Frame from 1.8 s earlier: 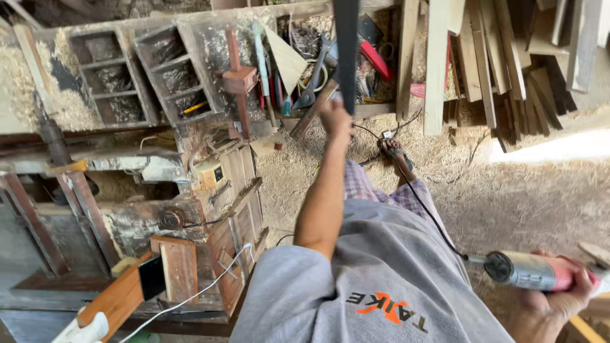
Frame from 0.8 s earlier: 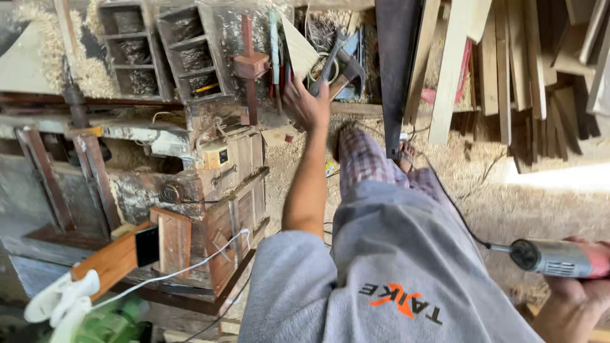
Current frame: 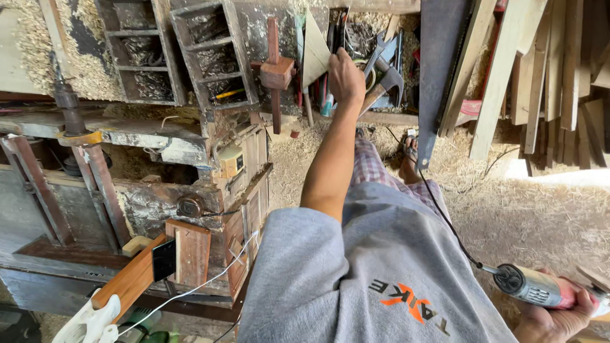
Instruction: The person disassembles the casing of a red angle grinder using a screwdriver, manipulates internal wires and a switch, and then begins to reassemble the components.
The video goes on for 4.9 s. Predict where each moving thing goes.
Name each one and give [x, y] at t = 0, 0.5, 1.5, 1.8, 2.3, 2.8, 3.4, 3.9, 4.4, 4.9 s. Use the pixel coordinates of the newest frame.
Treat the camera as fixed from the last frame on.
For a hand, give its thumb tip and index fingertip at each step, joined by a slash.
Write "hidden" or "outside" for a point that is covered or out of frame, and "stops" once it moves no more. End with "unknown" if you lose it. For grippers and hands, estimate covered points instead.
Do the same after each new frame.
red angle grinder: [553, 292] [553, 289] [550, 278] [551, 277] [561, 284] [560, 277] [551, 278] [550, 279] [545, 286] [573, 262]
slim tool package with orange label: [341, 30] [360, 39] [336, 58] stops
yellow grinder disc: hidden hidden hidden [353, 87] [354, 82] [355, 76] [363, 107] [358, 74] [406, 54] [406, 54]
left hand: [352, 68]/[342, 55] [374, 71]/[363, 63] [377, 97]/[355, 83] [361, 93]/[348, 78] [354, 74]/[353, 65] [370, 77]/[355, 67] [370, 122]/[366, 103] [357, 75]/[359, 71] [350, 82]/[351, 85] [345, 97]/[338, 99]
right hand: [590, 285]/[582, 274] [587, 286]/[565, 272] [582, 275]/[574, 266] [583, 270]/[564, 253] [602, 280]/[581, 265] [547, 259]/[562, 256] [585, 270]/[565, 256] [591, 271]/[572, 257] [581, 282]/[555, 263] [604, 261]/[597, 253]

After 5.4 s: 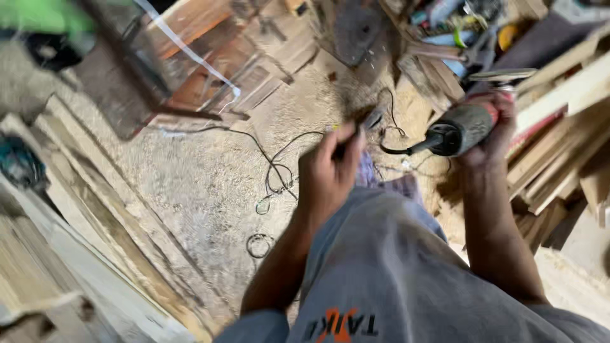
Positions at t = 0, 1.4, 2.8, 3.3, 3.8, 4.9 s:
red angle grinder: [477, 119] [170, 253] outside outside outside outside
green-handled screwdriver: [360, 129] outside outside outside outside outside
left hand: [354, 141]/[350, 131] outside outside outside outside outside
right hand: [501, 96]/[498, 91] [142, 253]/[145, 241] outside outside outside outside

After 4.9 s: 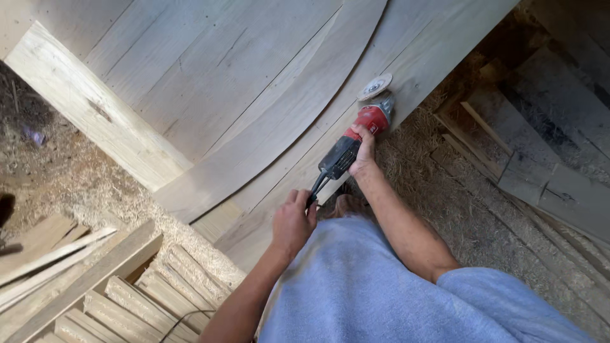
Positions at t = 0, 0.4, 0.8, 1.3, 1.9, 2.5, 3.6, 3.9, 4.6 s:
red angle grinder: [357, 136] [358, 134] [358, 133] [361, 129] [364, 125] [362, 126] [360, 121] [360, 120] [352, 121]
green-handled screwdriver: [313, 198] [310, 193] [307, 191] [312, 187] [321, 180] [317, 186] [314, 182] [313, 181] [307, 177]
left hand: [316, 201]/[310, 196] [313, 195]/[305, 194] [304, 187]/[305, 196] [315, 183]/[310, 191] [326, 187]/[316, 184] [322, 186]/[313, 193] [320, 184]/[308, 177] [320, 179]/[310, 179] [315, 177]/[307, 179]
right hand: [353, 117]/[345, 124] [355, 116]/[347, 123] [355, 114]/[347, 119] [359, 109]/[349, 113] [363, 104]/[353, 109] [363, 107]/[355, 112] [359, 102]/[356, 102] [358, 99]/[355, 103] [330, 159]/[331, 158]

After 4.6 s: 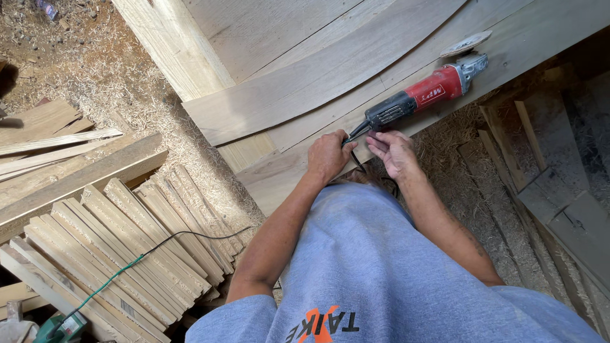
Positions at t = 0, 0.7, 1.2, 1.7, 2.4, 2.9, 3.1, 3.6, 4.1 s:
red angle grinder: [422, 95] [422, 95] [422, 95] [422, 92] [428, 91] [428, 93] [426, 94] [438, 91] [435, 95]
green-handled screwdriver: [347, 141] [342, 148] [292, 149] [314, 145] [317, 132] [345, 130] [355, 132] [372, 128] [373, 133]
left hand: [356, 143]/[346, 143] [353, 145]/[346, 151] [295, 148]/[293, 150] [318, 148]/[311, 146] [326, 136]/[313, 128] [348, 135]/[341, 126] [360, 135]/[354, 124] [373, 134]/[368, 128] [374, 137]/[368, 135]
right hand: [377, 129]/[378, 128] [376, 123]/[373, 122] [329, 135]/[319, 129] [363, 145]/[365, 132] [387, 140]/[396, 91] [377, 138]/[390, 93] [378, 137]/[387, 102] [395, 121]/[408, 97] [391, 127]/[405, 105]

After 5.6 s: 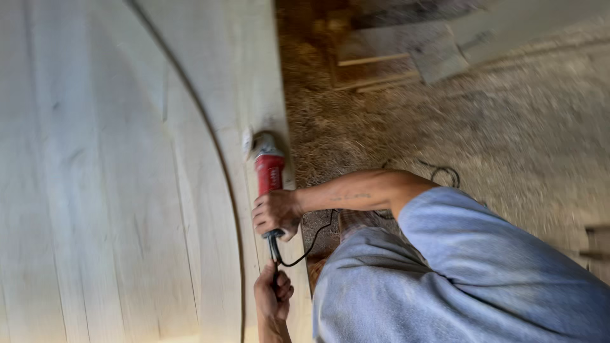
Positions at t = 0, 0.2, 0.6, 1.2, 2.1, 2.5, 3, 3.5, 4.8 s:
red angle grinder: [271, 186] [265, 188] [266, 186] [272, 178] [263, 171] [263, 173] [265, 178] [267, 168] [269, 166]
green-handled screwdriver: [275, 274] [261, 269] [261, 267] [272, 251] [271, 246] [268, 247] [273, 249] [275, 242] [280, 248]
left hand: [279, 262]/[278, 266] [266, 267]/[259, 273] [260, 273]/[254, 276] [265, 255]/[270, 258] [282, 241]/[272, 243] [280, 243]/[278, 249] [275, 238]/[275, 243] [281, 233]/[277, 239] [287, 242]/[281, 245]
right hand: [278, 236]/[269, 230] [274, 240]/[263, 232] [275, 242]/[264, 232] [284, 227]/[270, 220] [279, 217]/[264, 206] [282, 217]/[265, 207] [288, 216]/[267, 211] [286, 181]/[257, 182] [288, 187]/[261, 180]

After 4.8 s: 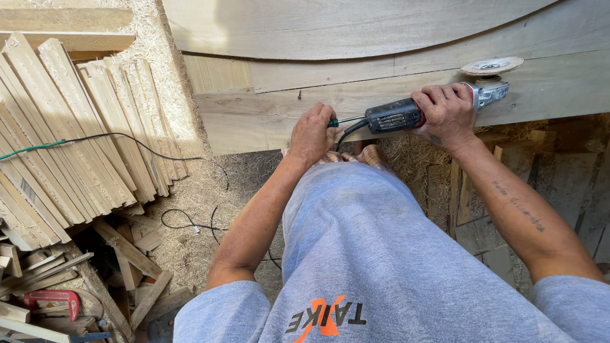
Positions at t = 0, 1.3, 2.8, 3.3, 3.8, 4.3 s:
red angle grinder: [434, 108] [433, 103] [433, 104] [472, 127] [496, 134] [534, 115]
green-handled screwdriver: [338, 122] [269, 104] [257, 104] stops
left hand: [340, 127]/[334, 118] [279, 101]/[271, 99] [304, 97]/[289, 91] [407, 171]/[413, 129] [429, 187]/[432, 151] [445, 178]/[438, 136]
right hand: [399, 126]/[416, 96] [402, 122]/[422, 95] [445, 88]/[448, 98] [465, 131]/[461, 109] [499, 135]/[487, 116] [520, 126]/[511, 100]

